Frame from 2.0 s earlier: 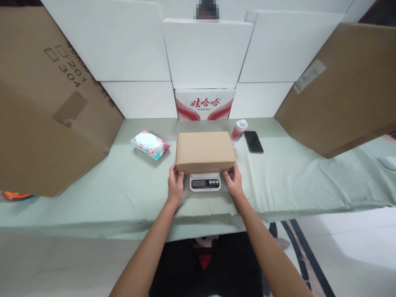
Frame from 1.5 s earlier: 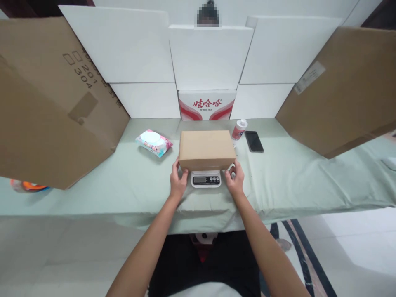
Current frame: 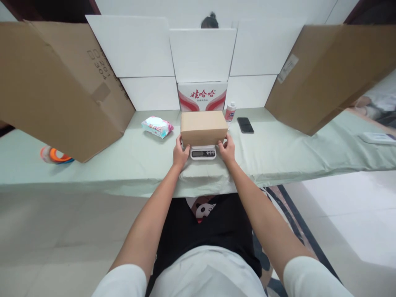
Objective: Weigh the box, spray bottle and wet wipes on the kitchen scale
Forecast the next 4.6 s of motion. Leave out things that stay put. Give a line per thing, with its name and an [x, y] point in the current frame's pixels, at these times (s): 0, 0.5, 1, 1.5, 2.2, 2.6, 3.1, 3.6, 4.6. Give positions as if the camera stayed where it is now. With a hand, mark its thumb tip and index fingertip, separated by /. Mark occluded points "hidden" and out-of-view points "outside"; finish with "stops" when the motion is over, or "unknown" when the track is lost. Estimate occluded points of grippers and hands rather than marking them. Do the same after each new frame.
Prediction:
small brown cardboard box: [204, 128] [205, 127] [200, 114] [199, 114] [199, 109] stops
white spray bottle with pink label: [230, 111] [230, 111] [230, 111] [230, 111] [230, 111] [230, 111] [220, 115] [206, 125] [232, 115]
left hand: [189, 145]/[183, 134] [188, 142]/[183, 133] [182, 124]/[183, 118] [182, 124]/[180, 119] [186, 124]/[183, 119] [189, 126]/[189, 121] [189, 125]/[191, 126] stops
right hand: [219, 142]/[222, 132] [220, 139]/[224, 126] [213, 122]/[215, 115] [215, 121]/[217, 116] [209, 122]/[207, 121] [225, 118]/[233, 112] [209, 125]/[212, 121] [205, 135]/[203, 129] [226, 122]/[230, 120]

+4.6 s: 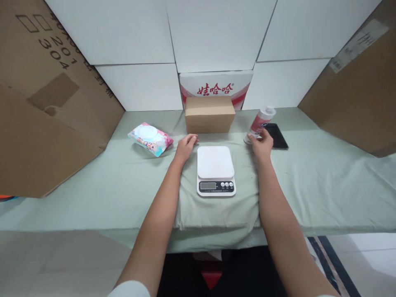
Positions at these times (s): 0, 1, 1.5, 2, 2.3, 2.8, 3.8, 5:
white spray bottle with pink label: [259, 125] [259, 121] [260, 118] [259, 117] [260, 118] [256, 117] stops
pink and blue wet wipes pack: [150, 139] [150, 139] [150, 139] [150, 139] [150, 139] [150, 139] [153, 140] [215, 158]
left hand: [195, 136]/[198, 137] [195, 136]/[198, 138] [196, 135]/[199, 138] [198, 135]/[199, 138] [197, 134]/[198, 138] [191, 132]/[194, 136] [130, 132]/[137, 135] [187, 162]/[186, 148]
right hand: [248, 135]/[253, 129] [247, 132]/[254, 125] [247, 132]/[254, 124] [247, 132]/[255, 123] [248, 132]/[255, 123] [247, 134]/[256, 121] [136, 153]/[153, 132] [229, 170]/[236, 153]

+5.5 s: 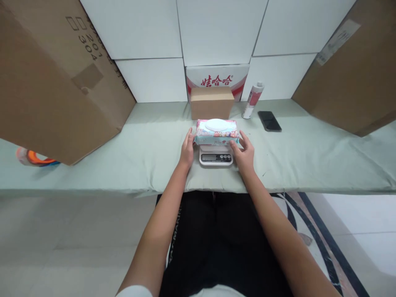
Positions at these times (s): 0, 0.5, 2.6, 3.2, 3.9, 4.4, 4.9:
white spray bottle with pink label: [253, 100] [253, 100] [254, 99] [223, 115] [223, 105] [240, 103] [253, 102]
pink and blue wet wipes pack: [217, 132] [216, 132] [249, 117] stops
left hand: [190, 132]/[192, 126] [192, 133]/[191, 126] [274, 215]/[271, 215] [273, 217]/[266, 217] [273, 214]/[262, 213] [273, 214]/[264, 214] [275, 216]/[269, 216]
right hand: [230, 140]/[239, 131] [229, 139]/[240, 127] [243, 98]/[250, 96] [213, 123]/[221, 119] [218, 101]/[222, 97] unknown

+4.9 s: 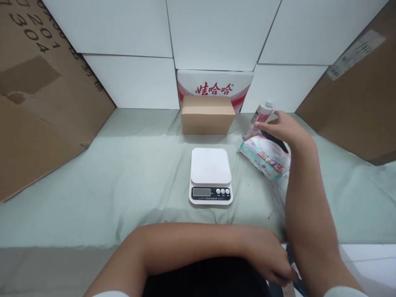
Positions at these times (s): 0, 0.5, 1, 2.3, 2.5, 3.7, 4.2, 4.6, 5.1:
pink and blue wet wipes pack: [265, 157] [264, 157] [205, 154] [211, 153] [212, 155] [214, 163] [220, 161] [281, 158] [280, 162]
left hand: [288, 286]/[279, 280] [290, 286]/[277, 276] [291, 290]/[280, 282] [295, 289]/[278, 281] [292, 288]/[276, 280] [133, 146]/[138, 151] [155, 145]/[160, 147] [155, 143]/[162, 148] [158, 142]/[165, 147]
right hand: [253, 126]/[265, 117] [255, 153]/[262, 135] [215, 162]/[199, 134] [228, 160]/[221, 142] [228, 159]/[221, 144] [212, 172]/[208, 145] [203, 159]/[195, 140] [267, 146]/[268, 135] [240, 146]/[246, 133]

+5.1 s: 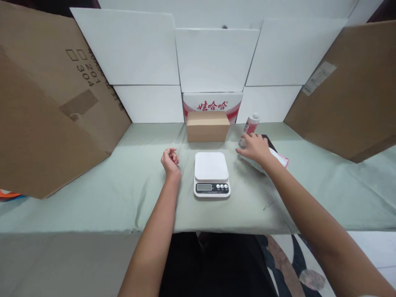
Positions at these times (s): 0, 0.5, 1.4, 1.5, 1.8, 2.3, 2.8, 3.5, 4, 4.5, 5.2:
small brown cardboard box: [208, 126] [208, 126] [217, 152] [217, 153] [217, 152] [217, 153] [220, 147] [209, 131] [207, 126] stops
white spray bottle with pink label: [249, 129] [249, 129] [249, 129] [249, 129] [249, 129] [249, 129] [249, 129] [249, 129] [249, 129] [249, 129] [219, 144]
left hand: [170, 147]/[175, 151] [187, 128]/[189, 126] [185, 182]/[181, 162] [185, 182]/[181, 162] [184, 182]/[181, 163] [183, 182]/[180, 164] [185, 176]/[183, 157] [186, 141]/[187, 138] [192, 141]/[193, 139] [194, 142]/[199, 142] [187, 138]/[195, 141]
right hand: [236, 150]/[240, 139] [221, 129]/[225, 122] [236, 173]/[245, 155] [237, 173]/[245, 155] [237, 173]/[245, 155] [244, 171]/[252, 155] [241, 167]/[248, 148] [228, 142]/[230, 138] [224, 140]/[226, 135] [251, 124]/[262, 117] [212, 151]/[218, 144]

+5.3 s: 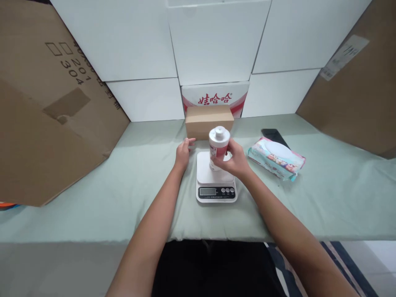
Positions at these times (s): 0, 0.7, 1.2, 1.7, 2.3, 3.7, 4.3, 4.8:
white spray bottle with pink label: [218, 148] [218, 147] [248, 119] stops
pink and blue wet wipes pack: [276, 158] [276, 158] [276, 158] [275, 159] [277, 156] [213, 161] [217, 161] [217, 161]
left hand: [186, 137]/[196, 140] [184, 137]/[194, 140] [183, 136]/[193, 139] [183, 137]/[193, 140] [266, 139]/[263, 143] [166, 136]/[170, 139] [168, 136]/[172, 137] [201, 161]/[209, 146]
right hand: [210, 156]/[218, 148] [213, 161]/[218, 153] [240, 129]/[248, 118] [256, 147]/[271, 131] [273, 170]/[291, 149] [214, 171]/[200, 145] [237, 148]/[231, 135] [238, 165]/[230, 147]

